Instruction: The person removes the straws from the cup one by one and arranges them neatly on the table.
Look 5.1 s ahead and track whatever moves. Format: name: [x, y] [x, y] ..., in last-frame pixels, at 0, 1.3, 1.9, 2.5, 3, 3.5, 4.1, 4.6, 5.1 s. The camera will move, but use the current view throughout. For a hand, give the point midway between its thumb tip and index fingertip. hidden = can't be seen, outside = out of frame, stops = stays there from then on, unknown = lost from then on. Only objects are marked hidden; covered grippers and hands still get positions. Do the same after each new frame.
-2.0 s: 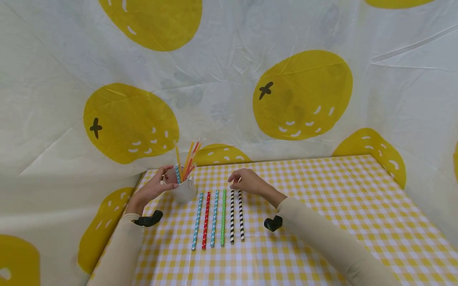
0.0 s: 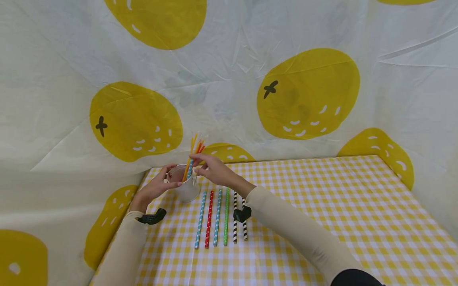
blue patterned paper straw: [189, 174] [187, 172] [196, 162] [220, 171] [234, 178] [242, 186] [251, 197] [255, 202] [256, 207]
right hand: [195, 164] [194, 160] [208, 147] [225, 146] [237, 152] [243, 162] [250, 171] [255, 177] [256, 185]

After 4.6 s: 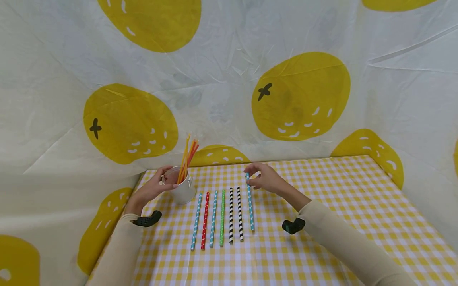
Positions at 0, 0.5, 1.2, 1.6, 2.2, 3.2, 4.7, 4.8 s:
blue patterned paper straw: [250, 203] [251, 208] [250, 213] stops
right hand: [250, 178] [251, 186] [249, 193] [249, 193] [249, 193] [245, 182] [197, 163] [197, 163]

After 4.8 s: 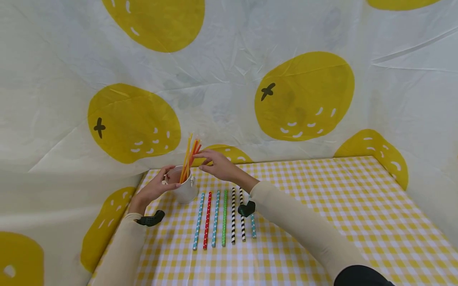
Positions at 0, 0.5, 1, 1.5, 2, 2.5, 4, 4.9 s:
red wrapped straw: [190, 164] [191, 162] [198, 157] [209, 148] [220, 139] [238, 134] [301, 188] [304, 198]
right hand: [199, 163] [201, 159] [210, 150] [225, 140] [237, 133] [255, 126] [297, 166] [300, 180]

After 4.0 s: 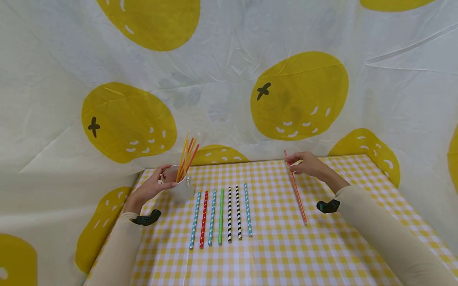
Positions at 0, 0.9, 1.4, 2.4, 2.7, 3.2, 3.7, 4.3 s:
red wrapped straw: [296, 187] [299, 197] [297, 197] [301, 192] stops
right hand: [292, 165] [295, 179] [295, 178] [265, 163] [254, 161] [237, 161] [220, 161] [202, 165]

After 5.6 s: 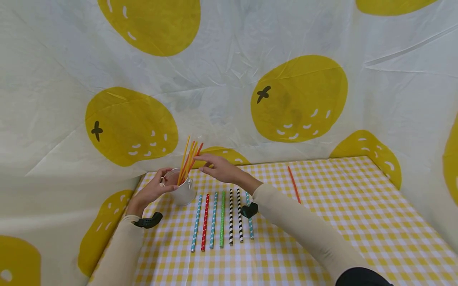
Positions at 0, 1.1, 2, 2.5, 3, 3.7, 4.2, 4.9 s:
red wrapped straw: [191, 165] [197, 153] [213, 145] [230, 150] [250, 161] [274, 170] [289, 178] [304, 190]
right hand: [199, 164] [207, 149] [223, 138] [236, 139] [252, 145] [275, 154] [290, 159] [302, 172]

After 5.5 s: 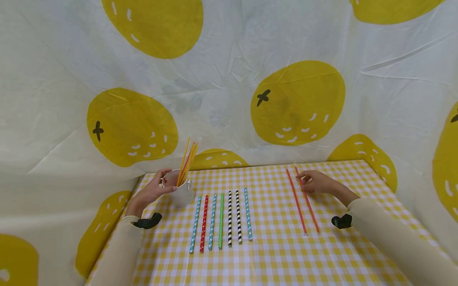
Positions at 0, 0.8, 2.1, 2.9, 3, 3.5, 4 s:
red wrapped straw: [307, 199] [305, 200] [312, 211] stops
right hand: [304, 183] [303, 186] [280, 168] [247, 163] [244, 162] [229, 160] [213, 163]

